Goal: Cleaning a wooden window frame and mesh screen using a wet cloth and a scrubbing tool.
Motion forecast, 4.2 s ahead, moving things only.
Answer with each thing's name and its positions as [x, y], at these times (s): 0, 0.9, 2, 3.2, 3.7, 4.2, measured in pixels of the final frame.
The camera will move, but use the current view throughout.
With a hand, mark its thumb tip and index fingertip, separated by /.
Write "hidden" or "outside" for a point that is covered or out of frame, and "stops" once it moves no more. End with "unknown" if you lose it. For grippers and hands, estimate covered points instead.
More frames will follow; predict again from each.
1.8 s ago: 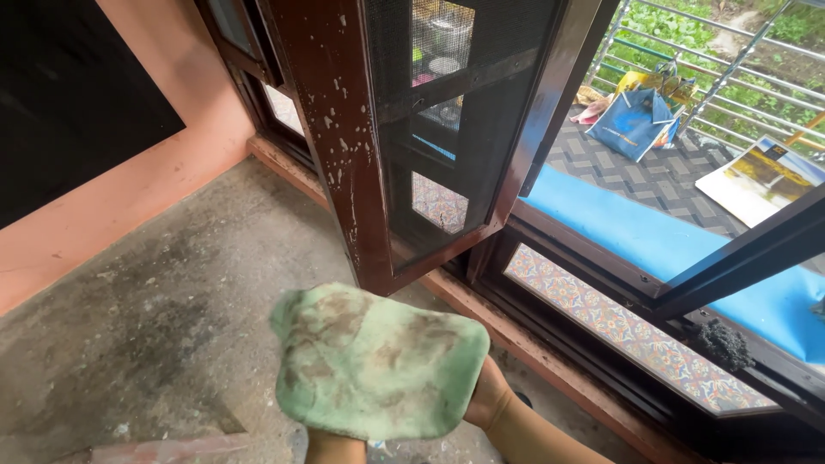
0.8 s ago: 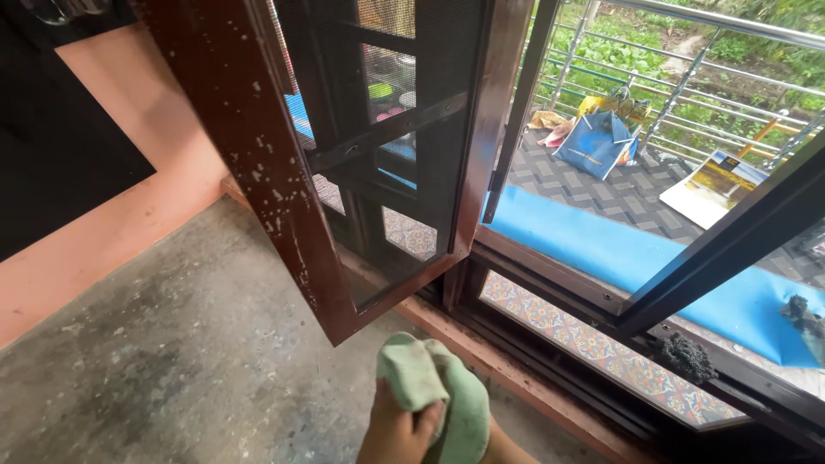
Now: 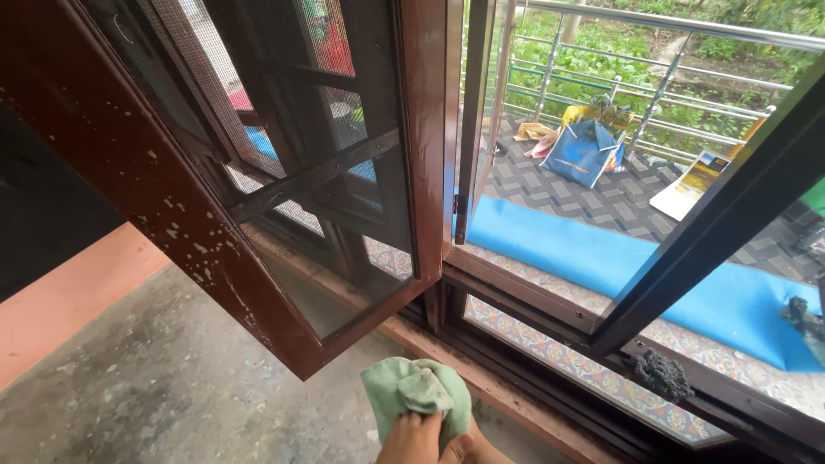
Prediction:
green cleaning cloth: [418, 396] [350, 386] [323, 357] [284, 305] [249, 299] [252, 292]
brown wooden window panel with mesh screen: [297, 180] [276, 161] [273, 171] [298, 159] [288, 154] [273, 151]
left hand: [467, 431]/[435, 392] [213, 278]/[234, 277] [208, 264]/[257, 268] [219, 263]/[262, 274] [215, 272]/[258, 275] [181, 245]/[233, 241]
right hand: [428, 365]/[416, 364] [368, 385]/[351, 373] [324, 337]/[320, 338] [293, 291]/[295, 282] [236, 293]/[262, 272] [246, 283]/[272, 261]

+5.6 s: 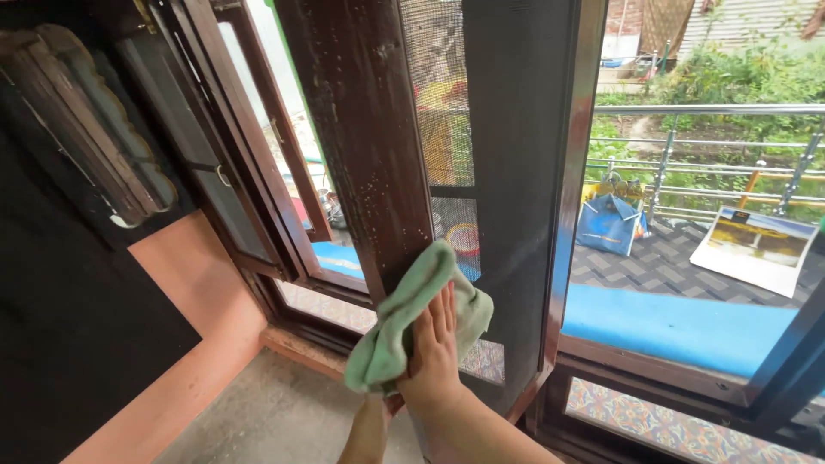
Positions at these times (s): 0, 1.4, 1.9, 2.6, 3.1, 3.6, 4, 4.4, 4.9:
green cleaning cloth: [415, 317] [391, 289] [385, 256] outside outside outside outside outside outside
brown wooden window panel with mesh screen: [470, 245] [463, 226] [459, 194] [458, 118] [461, 125] [464, 108] [461, 92] [460, 123] [460, 113]
left hand: [335, 352]/[376, 344] [293, 296]/[350, 281] [245, 230]/[339, 238] [240, 178]/[329, 190] [269, 168]/[352, 188] outside outside outside [408, 258]/[344, 188]
right hand: [392, 340]/[416, 289] [380, 317]/[379, 276] [350, 300]/[387, 232] outside outside outside outside outside outside

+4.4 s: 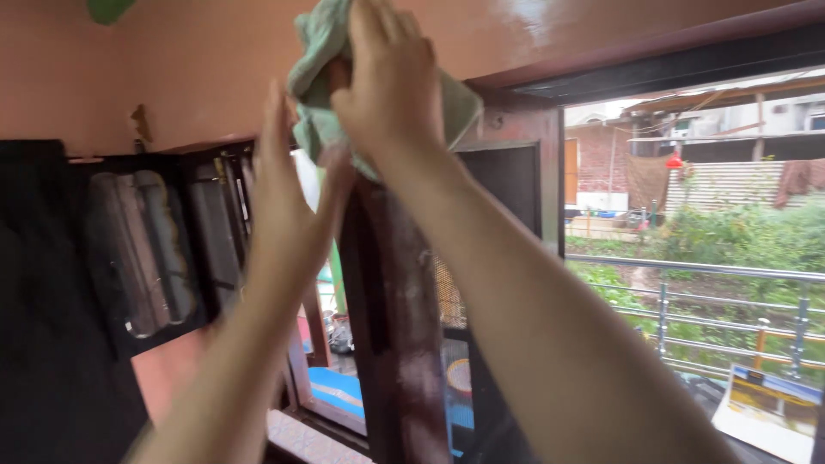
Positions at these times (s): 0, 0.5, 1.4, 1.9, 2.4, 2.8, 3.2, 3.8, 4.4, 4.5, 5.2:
green cleaning cloth: [367, 93] [433, 41] [460, 191] [429, 104] [523, 107] [601, 144] [574, 105] [594, 251] [617, 286] [605, 257] [554, 78]
brown wooden window panel with mesh screen: [458, 303] [460, 288] [504, 255] [491, 251] [453, 252] [472, 254] [461, 260] [442, 277] [460, 282] [462, 281] [470, 251]
left hand: [348, 159]/[269, 88] [413, 401]/[367, 335] [331, 254]/[356, 251] [372, 310]/[364, 311] [367, 311]/[354, 328] [343, 226]/[327, 262] [346, 235]/[323, 245] [322, 248]/[306, 258] [337, 238]/[314, 249] stops
right hand: [328, 57]/[350, 14] [451, 7]/outside [430, 239]/[404, 236] [371, 112]/[359, 77] [494, 77]/[494, 53] [603, 92]/[606, 89] [578, 78]/[583, 35] [580, 248]/[575, 231] [614, 245]/[607, 234] [620, 215]/[615, 202] [562, 92]/[580, 49]

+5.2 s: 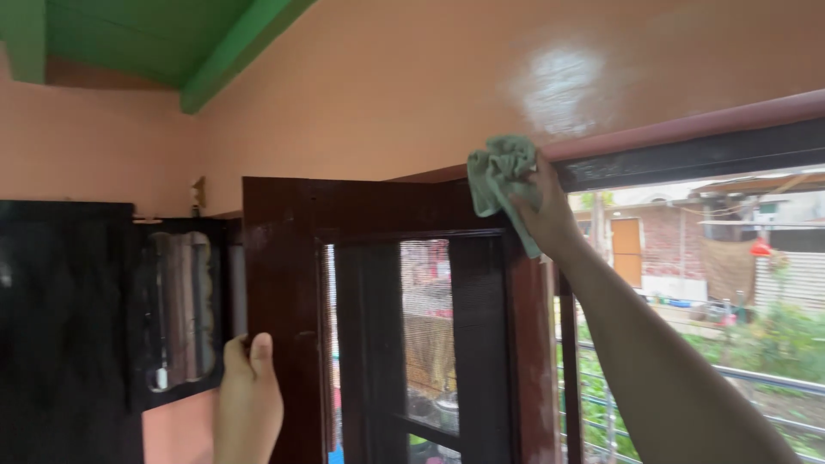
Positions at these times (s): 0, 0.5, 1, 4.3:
green cleaning cloth: [505, 184] [451, 187] [299, 153] outside
brown wooden window panel with mesh screen: [406, 354] [417, 348] [421, 365] hidden
left hand: [260, 333]/[247, 337] [273, 332]/[261, 332] [274, 333]/[261, 330] outside
right hand: [513, 198]/[532, 159] [452, 165]/[462, 179] [320, 115]/[307, 117] unknown

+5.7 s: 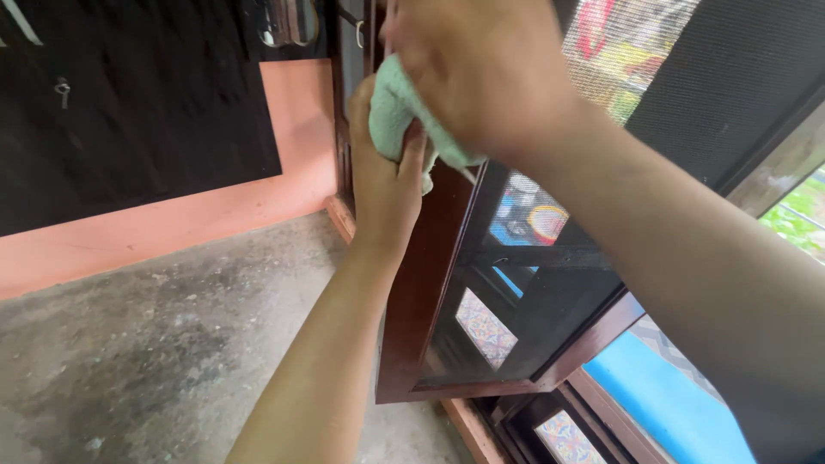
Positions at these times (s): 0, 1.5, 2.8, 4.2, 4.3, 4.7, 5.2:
green cleaning cloth: [406, 116] [371, 393] [445, 360] [403, 363] [409, 387] [376, 392] [403, 390]
brown wooden window panel with mesh screen: [554, 206] [478, 274] [554, 227] stops
left hand: [425, 124]/[387, 76] [376, 381]/[367, 359] [416, 299]/[407, 284] [375, 299]/[388, 287] [382, 323]/[401, 317] [380, 358]/[394, 348] [369, 343]/[364, 338]
right hand: [385, 67]/[371, 35] [362, 263]/[384, 251] [455, 340]/[445, 335] [430, 347]/[425, 329] [423, 352]/[419, 333] [419, 358]/[427, 352] [458, 368]/[437, 370]

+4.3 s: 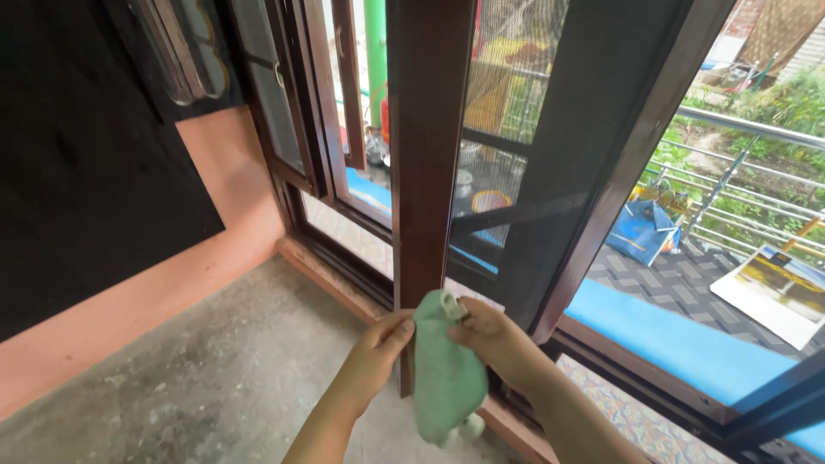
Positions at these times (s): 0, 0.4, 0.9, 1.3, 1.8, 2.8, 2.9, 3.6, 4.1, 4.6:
green cleaning cloth: [447, 367] [423, 380] [446, 368] [484, 361] [604, 50] [561, 108] [586, 18] [555, 46] [512, 206] [505, 217]
brown wooden window panel with mesh screen: [522, 193] [522, 193] [522, 193] [522, 193] [529, 130] [524, 103] [528, 101] [522, 99] [522, 106] [522, 118]
left hand: [405, 320]/[417, 312] [420, 346]/[426, 336] [404, 338]/[394, 339] [438, 296]/[428, 285] [412, 84]/[394, 98] [401, 87]/[374, 93] [401, 88]/[376, 94] [394, 80]/[373, 88] stops
right hand: [450, 332]/[440, 318] [450, 337]/[453, 331] [489, 329]/[469, 341] [553, 315]/[510, 297] [558, 50]/[579, 4] [539, 86]/[509, 81] [542, 37]/[524, 6] [531, 40]/[502, 31] [486, 224]/[470, 197] [500, 236]/[483, 202]

